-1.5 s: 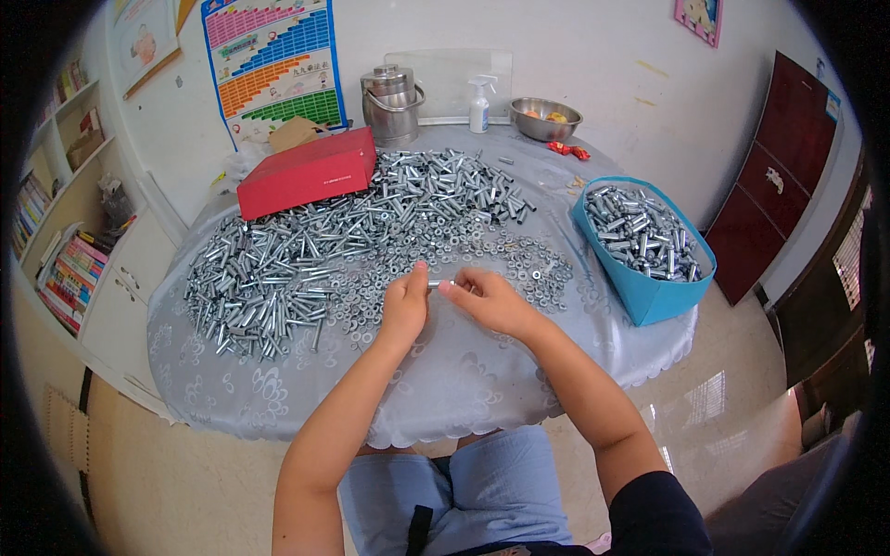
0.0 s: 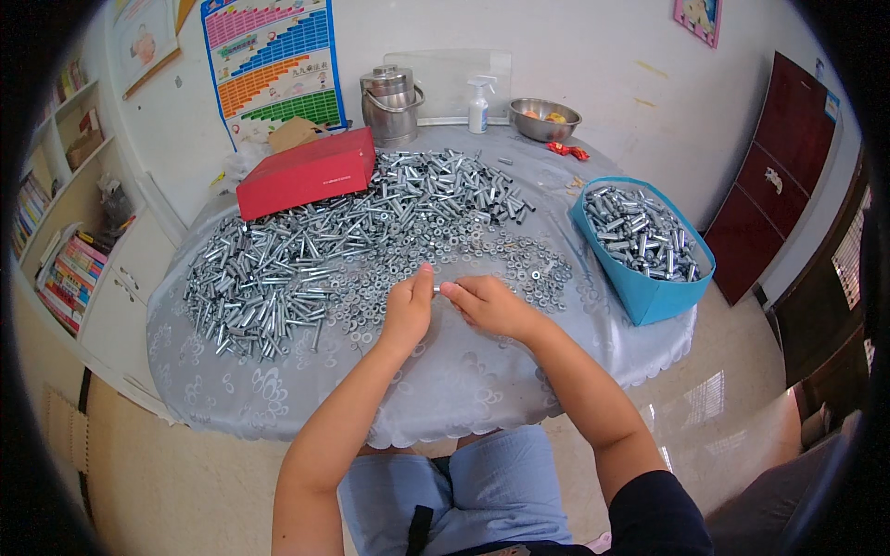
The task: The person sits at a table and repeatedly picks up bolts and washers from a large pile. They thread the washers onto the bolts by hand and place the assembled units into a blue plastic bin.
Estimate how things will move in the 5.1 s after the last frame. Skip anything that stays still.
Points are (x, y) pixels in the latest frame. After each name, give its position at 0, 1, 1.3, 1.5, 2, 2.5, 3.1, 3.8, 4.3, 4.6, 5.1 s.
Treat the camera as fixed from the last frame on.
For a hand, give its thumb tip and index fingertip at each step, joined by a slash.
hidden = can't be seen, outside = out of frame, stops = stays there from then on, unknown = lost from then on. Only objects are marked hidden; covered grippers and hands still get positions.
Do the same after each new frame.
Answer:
steel bolt: hidden hidden hidden hidden hidden hidden hidden hidden (264, 277) (264, 276) (453, 262)
left hand: (426, 267)/(428, 298) (421, 264)/(429, 294) (419, 264)/(426, 293) (417, 262)/(425, 292) (422, 264)/(415, 266) (348, 256)/(339, 244) (265, 295)/(269, 280) (259, 286)/(253, 289) (276, 280)/(264, 281) (279, 282)/(264, 287) (437, 240)/(439, 257)
right hand: (445, 287)/(460, 308) (651, 216)/(626, 196) (641, 216)/(625, 203) (628, 214)/(617, 206) (606, 212)/(601, 212) (556, 216)/(554, 219) (531, 221)/(528, 229) (540, 223)/(538, 231) (539, 224)/(537, 231) (530, 224)/(527, 234) (473, 261)/(454, 258)

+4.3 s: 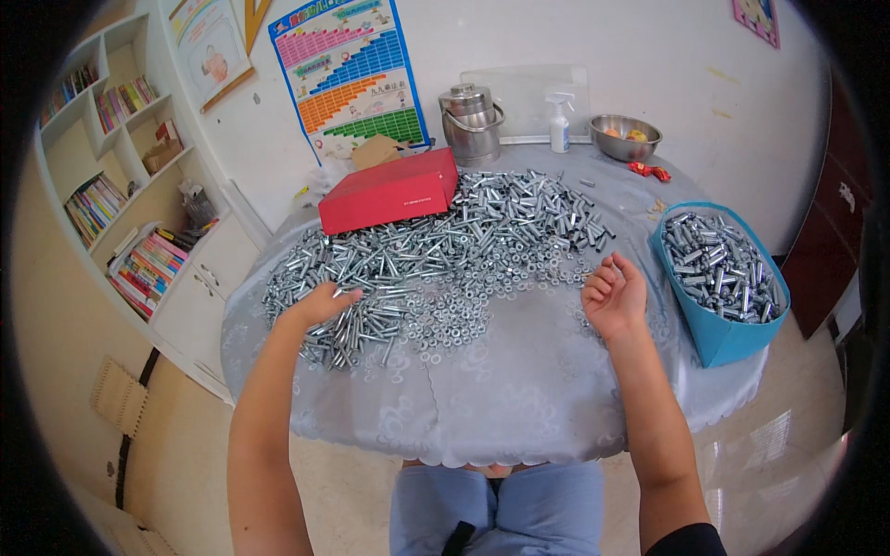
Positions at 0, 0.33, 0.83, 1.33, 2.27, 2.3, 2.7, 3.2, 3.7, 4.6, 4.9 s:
steel bolt: (341, 291) (339, 290) (524, 292) (547, 286) (542, 289) (542, 290) (546, 288) (546, 297) (537, 300) (526, 310) (526, 310)
steel sleeve: hidden hidden (491, 288) (520, 317) (526, 292) (526, 293) (537, 298) (544, 303) (534, 300) (524, 307) (525, 307)
left hand: (352, 295)/(341, 294) (354, 297)/(339, 300) (509, 269)/(511, 285) (521, 297)/(537, 310) (513, 285)/(515, 287) (513, 286)/(516, 288) (532, 301)/(528, 298) (546, 316)/(535, 299) (541, 312)/(530, 292) (518, 295)/(515, 293) (518, 295)/(515, 294)
right hand: (614, 254)/(612, 262) (605, 254)/(601, 264) (543, 293)/(525, 287) (562, 270)/(555, 277) (563, 274)/(554, 279) (562, 274)/(553, 279) (559, 271)/(549, 276) (548, 281)/(537, 276) (544, 292)/(537, 292) (576, 331)/(571, 315) (573, 336)/(570, 322)

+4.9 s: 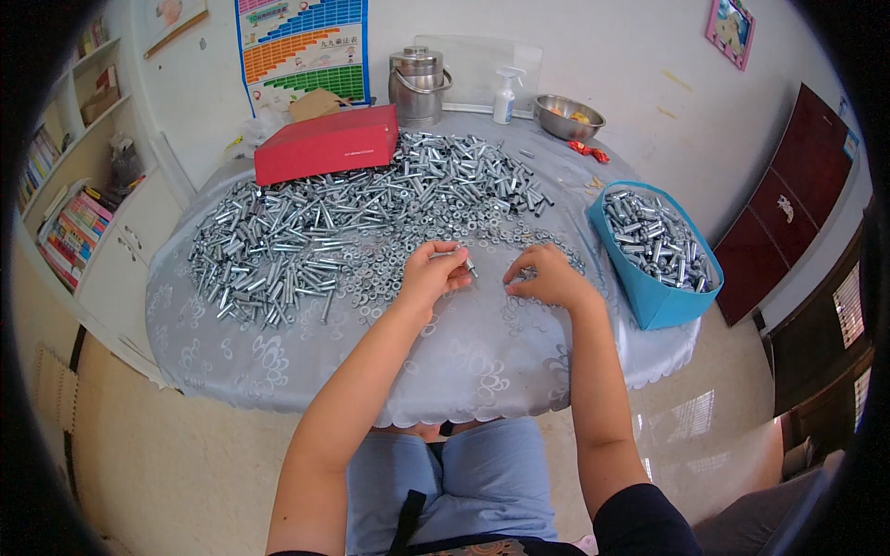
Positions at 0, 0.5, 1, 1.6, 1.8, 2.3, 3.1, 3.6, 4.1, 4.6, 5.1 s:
flat steel washer: hidden (475, 270) (475, 257) (485, 252) (490, 250) (478, 256) stops
left hand: (463, 250)/(459, 249) (460, 249)/(456, 249) (458, 247)/(458, 254) (470, 247)/(471, 265) (468, 240)/(469, 273) (454, 230)/(454, 278) (463, 237)/(454, 281) (468, 242)/(458, 283) (470, 244)/(460, 285) (469, 242)/(454, 282) (468, 243)/(452, 282)
right hand: (515, 294)/(512, 280) (484, 275)/(485, 268) (485, 261)/(487, 250) (493, 251)/(493, 242) (494, 246)/(495, 242) (511, 261)/(520, 255) (504, 264)/(511, 258) (508, 247)/(512, 239) (495, 256)/(494, 249) (485, 261)/(484, 260) (524, 284)/(534, 277)

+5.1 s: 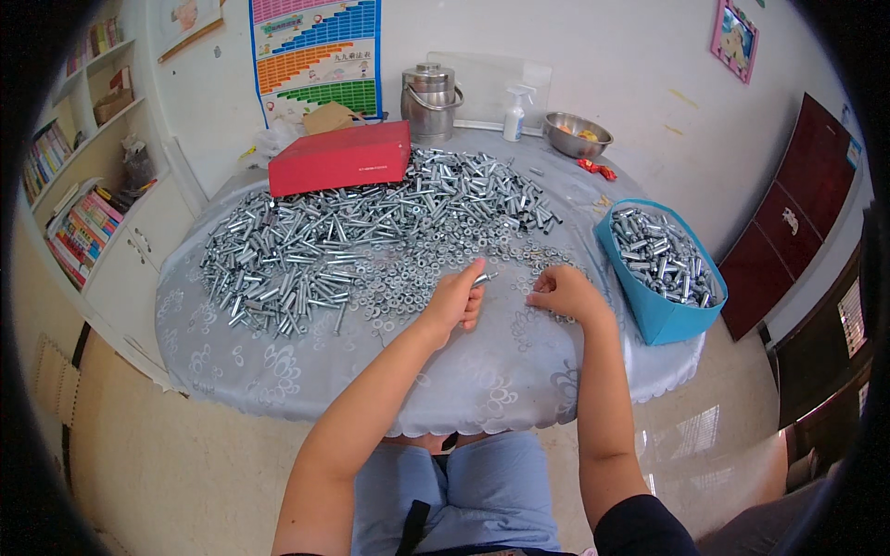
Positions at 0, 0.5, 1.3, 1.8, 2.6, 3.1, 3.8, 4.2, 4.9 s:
small steel nut: (530, 296) (512, 279) (499, 285) (498, 285) (498, 286) (495, 285) (491, 283) hidden hidden
right hand: (533, 300)/(542, 293) (518, 290)/(520, 278) (500, 277)/(502, 294) (495, 284)/(507, 315) (493, 282)/(501, 310) (492, 287)/(499, 309) (491, 275)/(494, 296) (487, 290)/(494, 301) (486, 281)/(498, 305)

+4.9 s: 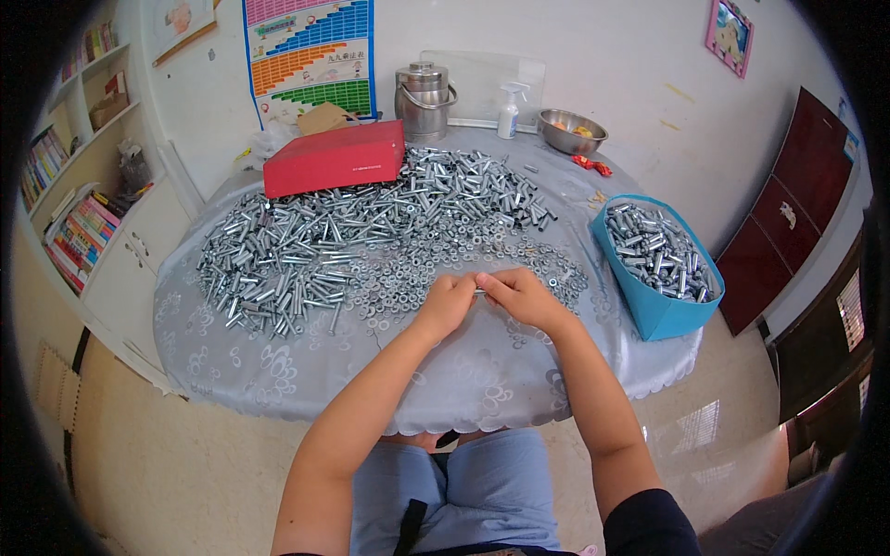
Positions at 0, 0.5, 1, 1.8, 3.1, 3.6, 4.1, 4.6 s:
steel bolt: (478, 291) (474, 283) (553, 209) hidden hidden hidden hidden hidden
steel sleeve: (478, 291) (474, 283) (553, 209) hidden hidden hidden hidden hidden
left hand: (474, 274)/(469, 308) (462, 266)/(460, 297) (439, 247)/(448, 264) (448, 250)/(447, 265) (327, 279)/(331, 270) (309, 218)/(305, 213) (242, 242)/(244, 248) (291, 264)/(282, 268)
right hand: (481, 278)/(493, 303) (481, 272)/(500, 303) (575, 221)/(557, 229) (652, 227)/(635, 219) (549, 228)/(532, 236) (552, 226)/(534, 235) (546, 229)/(529, 237) (534, 237)/(519, 247)

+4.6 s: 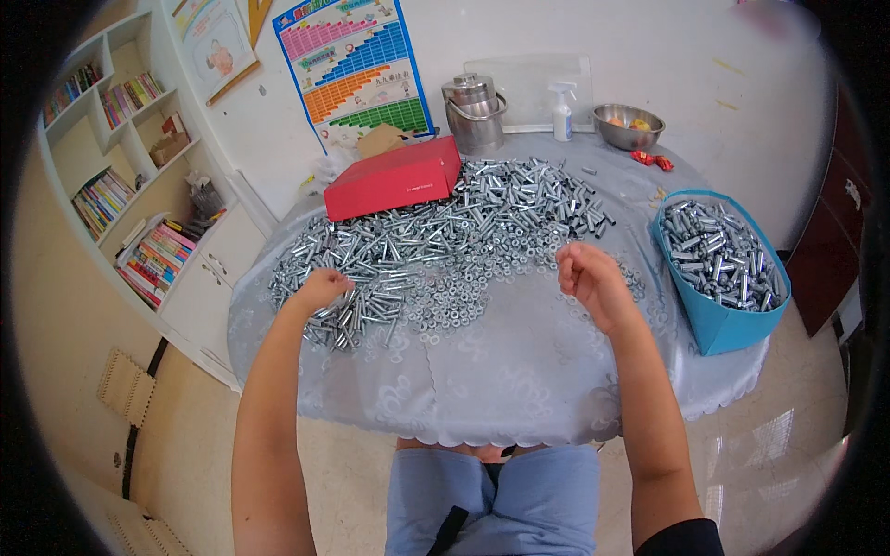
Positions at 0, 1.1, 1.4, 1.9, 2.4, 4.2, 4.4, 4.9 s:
steel bolt: (348, 284) (511, 292) (508, 287) (514, 284) (554, 261) (522, 280) (528, 283) (532, 282)
flat steel washer: hidden hidden hidden hidden hidden hidden (575, 289) (550, 271)
left hand: (354, 282)/(347, 285) (503, 260)/(517, 254) (497, 257)/(502, 244) (504, 257)/(506, 245) (535, 275)/(543, 256) (513, 269)/(508, 300) (518, 270)/(511, 302) (518, 269)/(515, 302)
right hand: (575, 248)/(562, 259) (540, 286)/(538, 268) (525, 306)/(524, 284) (524, 299)/(523, 276) (545, 271)/(556, 247) (577, 292)/(579, 284) (577, 293)/(582, 286) (556, 265)/(554, 272)

